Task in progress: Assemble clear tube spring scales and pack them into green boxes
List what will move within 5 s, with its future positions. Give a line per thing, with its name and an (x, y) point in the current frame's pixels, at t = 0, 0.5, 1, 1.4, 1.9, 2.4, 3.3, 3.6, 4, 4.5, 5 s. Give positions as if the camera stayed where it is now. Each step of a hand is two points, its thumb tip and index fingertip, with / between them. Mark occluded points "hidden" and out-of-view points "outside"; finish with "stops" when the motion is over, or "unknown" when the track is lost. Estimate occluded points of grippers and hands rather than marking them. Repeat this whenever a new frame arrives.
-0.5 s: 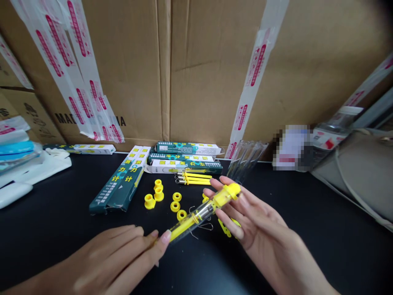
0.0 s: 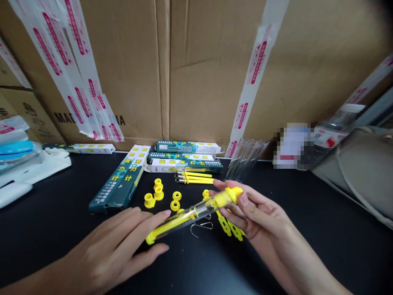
clear tube spring scale with yellow caps: (194, 215) (193, 213) (191, 214) (190, 214) (177, 227) (168, 221) (160, 217) (156, 213) (154, 221) stops
U-shaped metal wire handle: hidden hidden hidden hidden hidden (265, 229) (259, 227) (258, 230) (216, 242) (207, 251) (198, 226)
left hand: (153, 239)/(164, 218) (156, 234)/(161, 218) (159, 234)/(164, 217) (158, 236)/(163, 219) (154, 233)/(154, 234) (160, 232)/(163, 212) (157, 225)/(159, 210) (156, 226)/(164, 200) (160, 224)/(167, 216) (171, 222)/(180, 213) (176, 225)/(179, 224)
right hand: (234, 190)/(223, 182) (235, 194)/(223, 187) (233, 194)/(224, 188) (231, 195)/(222, 188) (214, 212)/(207, 205) (250, 185)/(247, 192) (257, 215)/(270, 222) (240, 208)/(225, 206) (206, 237)/(216, 230) (201, 228)/(198, 236) (204, 219)/(193, 218)

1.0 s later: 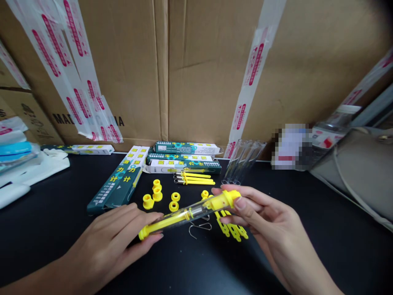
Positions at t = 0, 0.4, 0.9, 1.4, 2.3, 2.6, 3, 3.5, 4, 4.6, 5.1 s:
clear tube spring scale with yellow caps: (189, 215) (188, 215) (175, 228) (166, 221) (159, 218) (154, 214) (153, 222) (150, 221) (151, 223) (148, 223) (147, 223)
U-shaped metal wire handle: hidden hidden hidden (263, 229) (257, 227) (255, 230) (214, 243) (205, 251) (196, 227) (194, 231) (190, 231)
left hand: (157, 235)/(162, 218) (156, 237)/(161, 219) (152, 234)/(152, 235) (158, 232)/(162, 213) (155, 226)/(157, 211) (155, 227)/(163, 201) (158, 225)/(165, 217) (170, 223)/(179, 214) (174, 226)/(177, 225) (182, 232)/(177, 219) (182, 232)/(177, 216)
right hand: (230, 195)/(222, 188) (229, 196)/(220, 188) (212, 212)/(205, 205) (248, 186)/(245, 193) (255, 215)/(268, 222) (237, 209)/(223, 206) (203, 237)/(214, 231) (199, 228)/(196, 237) (202, 219)/(191, 218) (198, 225)/(188, 219) (195, 229)/(184, 220)

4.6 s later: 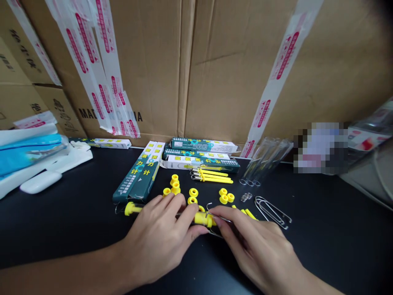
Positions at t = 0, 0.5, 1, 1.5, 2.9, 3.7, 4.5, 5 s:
clear tube spring scale with yellow caps: (171, 215) (170, 215) (165, 226) (167, 229) (169, 234) (168, 234) (171, 235) (169, 243)
U-shaped metal wire handle: (219, 226) (217, 226) (213, 230) (211, 234) hidden (219, 230) hidden hidden
left hand: (208, 227)/(198, 214) (207, 226)/(198, 211) (202, 226)/(192, 228) (198, 224)/(195, 229) (200, 234)/(194, 245) (198, 236)/(197, 241) (203, 237)/(196, 243) (196, 242)/(197, 251)
right hand: (221, 221)/(211, 214) (221, 224)/(208, 215) (224, 240)/(209, 227) (216, 237)/(212, 255) (210, 224)/(233, 254) (210, 228)/(213, 240) (229, 233)/(220, 245) (205, 244)/(227, 278)

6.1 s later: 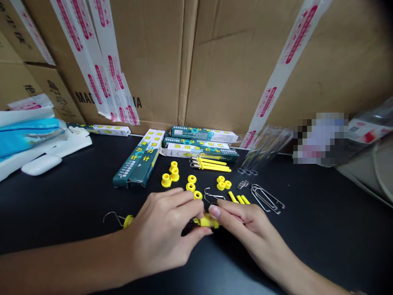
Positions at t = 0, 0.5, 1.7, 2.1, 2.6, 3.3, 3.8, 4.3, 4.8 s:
clear tube spring scale with yellow caps: (172, 221) (169, 221) (175, 210) (178, 211) (179, 214) (182, 211) (181, 212) (189, 226) (194, 228)
U-shaped metal wire handle: hidden hidden (217, 221) (216, 211) (217, 213) (221, 217) (225, 220) (236, 245) (238, 241)
left hand: (202, 224)/(196, 227) (199, 222)/(194, 225) (200, 211)/(198, 214) (198, 213)/(208, 204) (199, 211)/(201, 205) (207, 214)/(202, 203) (204, 218)/(199, 205) (216, 236)/(203, 217) (215, 238)/(197, 223)
right hand: (210, 207)/(224, 236) (208, 205)/(224, 236) (205, 234)/(202, 204) (215, 215)/(204, 198) (221, 214)/(203, 203) (218, 212)/(207, 202) (213, 223)/(206, 203) (212, 242)/(213, 237) (213, 245)/(233, 247)

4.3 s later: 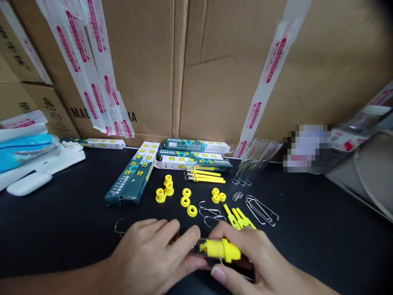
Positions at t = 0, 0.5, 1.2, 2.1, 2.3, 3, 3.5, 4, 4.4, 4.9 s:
clear tube spring scale with yellow caps: (183, 246) (188, 248) (193, 254) (206, 205) (209, 204) (195, 198) (195, 200) (200, 197) (211, 191) (211, 192)
U-shaped metal wire handle: (231, 265) (232, 261) (234, 255) (255, 207) (268, 203) (242, 213) (240, 209) (242, 195) (247, 188) (247, 190)
left hand: (209, 258)/(198, 235) (208, 260)/(191, 242) (212, 267)/(189, 251) (193, 216)/(188, 212) (191, 211)/(187, 210) (161, 185)/(167, 190) (162, 199)/(168, 188) (161, 203)/(171, 183) (158, 187)/(157, 189) (167, 206)/(165, 175)
right hand: (207, 264)/(208, 257) (208, 267)/(228, 268) (222, 287)/(234, 277) (250, 191)/(238, 179) (255, 186)/(246, 192) (246, 184)/(223, 188) (237, 200)/(224, 193) (241, 187)/(229, 184) (241, 186)/(234, 181) (240, 192)/(238, 184)

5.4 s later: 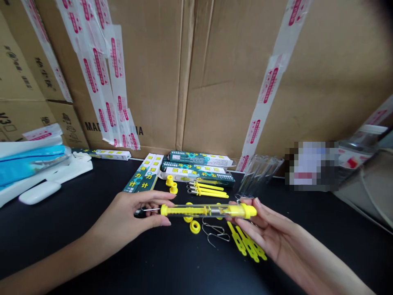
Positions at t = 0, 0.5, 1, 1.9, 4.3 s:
clear tube spring scale with yellow caps: (208, 211) (211, 205) (217, 198) (209, 208) hidden
U-shaped metal wire handle: (247, 206) (254, 201) (260, 199) (252, 202) hidden
left hand: (172, 217)/(174, 196) (154, 202)/(171, 195) (144, 189)/(157, 194) (165, 216)/(173, 202) (198, 160)/(197, 150)
right hand: (246, 201)/(236, 197) (250, 197)/(243, 194) (256, 196)/(250, 192) (249, 202)/(239, 197) unknown

